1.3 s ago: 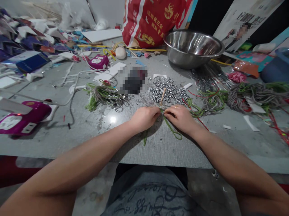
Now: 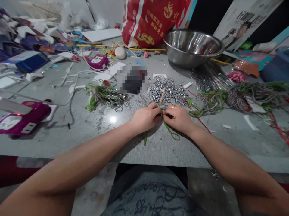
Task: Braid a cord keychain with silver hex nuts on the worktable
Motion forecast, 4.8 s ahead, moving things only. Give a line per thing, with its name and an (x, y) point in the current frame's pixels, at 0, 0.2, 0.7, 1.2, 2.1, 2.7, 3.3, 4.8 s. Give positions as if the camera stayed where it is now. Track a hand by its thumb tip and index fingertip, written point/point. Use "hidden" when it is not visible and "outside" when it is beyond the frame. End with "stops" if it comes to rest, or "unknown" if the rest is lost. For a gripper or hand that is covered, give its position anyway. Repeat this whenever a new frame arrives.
left hand: (159, 116)/(159, 115) (159, 116)/(159, 114) (159, 117)/(160, 114) (157, 114)/(158, 117) (159, 117)/(159, 116) (152, 117)/(151, 116) (145, 117)/(144, 120) (159, 118)/(160, 114)
right hand: (164, 115)/(165, 119) (169, 113)/(167, 117) (165, 113)/(163, 115) (163, 116)/(162, 117) (168, 114)/(169, 119) (173, 116)/(171, 115) (171, 115)/(172, 118) (164, 120)/(161, 117)

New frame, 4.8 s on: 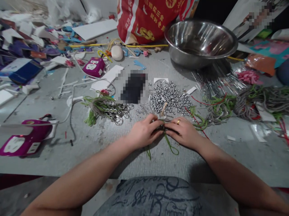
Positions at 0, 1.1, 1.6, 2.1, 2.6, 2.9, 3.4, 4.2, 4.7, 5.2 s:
left hand: (161, 131)/(162, 125) (151, 123)/(151, 122) (153, 125)/(157, 122) (163, 128)/(161, 125) (159, 130)/(161, 127) (161, 130)/(162, 127) (159, 128)/(161, 126) (161, 129)/(163, 127) stops
right hand: (167, 132)/(163, 127) (178, 125)/(175, 127) (175, 126)/(171, 125) (167, 129)/(165, 128) (168, 128)/(167, 127) (171, 139)/(165, 137) (167, 138)/(168, 141) (166, 131)/(164, 128) (165, 127)/(165, 127) (167, 141)/(166, 123)

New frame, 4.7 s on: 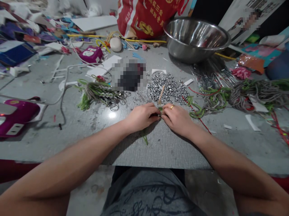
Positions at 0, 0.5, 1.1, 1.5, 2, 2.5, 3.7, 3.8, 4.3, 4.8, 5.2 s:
left hand: (157, 117)/(158, 116) (158, 118)/(160, 116) (153, 109)/(156, 112) (152, 109)/(156, 112) (149, 112)/(155, 112) (152, 112)/(157, 113) (161, 115)/(162, 111) (161, 113)/(161, 112) (158, 111)/(159, 113) (157, 116)/(159, 117) (158, 117)/(160, 117)
right hand: (162, 115)/(162, 117) (164, 130)/(163, 113) (161, 125)/(158, 120) (159, 119)/(156, 114) (162, 117)/(160, 116) (153, 137)/(142, 135) (163, 110)/(164, 111) (163, 110)/(164, 112) (161, 119)/(162, 116) (160, 119)/(162, 117) (161, 116)/(162, 114)

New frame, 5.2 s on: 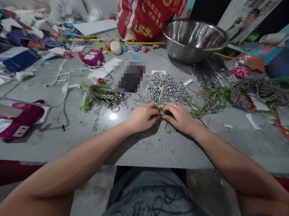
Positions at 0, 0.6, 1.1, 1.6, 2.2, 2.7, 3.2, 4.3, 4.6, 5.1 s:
left hand: (158, 117)/(160, 118) (157, 117)/(160, 118) (160, 120)/(158, 114) (161, 124)/(158, 108) (158, 127)/(145, 103) (157, 118)/(153, 102) (158, 122)/(145, 101) (155, 122)/(159, 117) (155, 127)/(160, 120) (152, 138)/(160, 132)
right hand: (161, 116)/(163, 114) (161, 123)/(162, 122) (162, 137)/(164, 139) (163, 121)/(166, 109) (163, 121)/(167, 105) (165, 118)/(162, 117) (162, 121)/(174, 108) (164, 122)/(161, 116) (163, 121)/(160, 115) (166, 128)/(161, 120)

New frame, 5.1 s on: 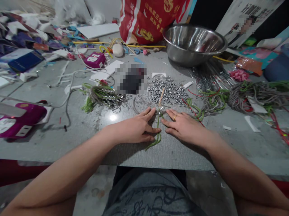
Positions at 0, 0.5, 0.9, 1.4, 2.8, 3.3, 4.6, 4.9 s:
left hand: (152, 139)/(160, 133) (155, 113)/(154, 112) (148, 115)/(148, 117) (143, 119)/(143, 121) (155, 113)/(152, 112) (154, 117)/(152, 118) (151, 114)/(148, 114) (157, 119)/(151, 116)
right hand: (166, 129)/(161, 121) (166, 113)/(163, 109) (168, 115)/(169, 117) (170, 115)/(170, 118) (164, 114)/(165, 113) (166, 117)/(166, 118) (169, 115)/(170, 117) (168, 118)/(168, 119)

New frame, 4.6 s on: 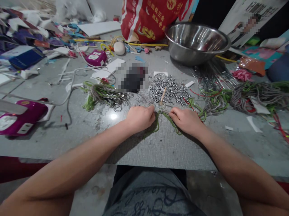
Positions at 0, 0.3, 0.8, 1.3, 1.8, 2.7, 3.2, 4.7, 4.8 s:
left hand: (152, 113)/(149, 114) (158, 118)/(152, 115) (152, 119)/(149, 121) (147, 109)/(142, 112) (134, 107)/(141, 108) (156, 117)/(158, 112) (151, 116)/(155, 117) stops
right hand: (170, 114)/(171, 116) (169, 117)/(170, 118) (175, 123)/(177, 126) (174, 113)/(181, 119) (183, 112)/(188, 116) (166, 97)/(165, 96) (168, 106)/(167, 108) (186, 114)/(189, 114) (188, 114)/(190, 117)

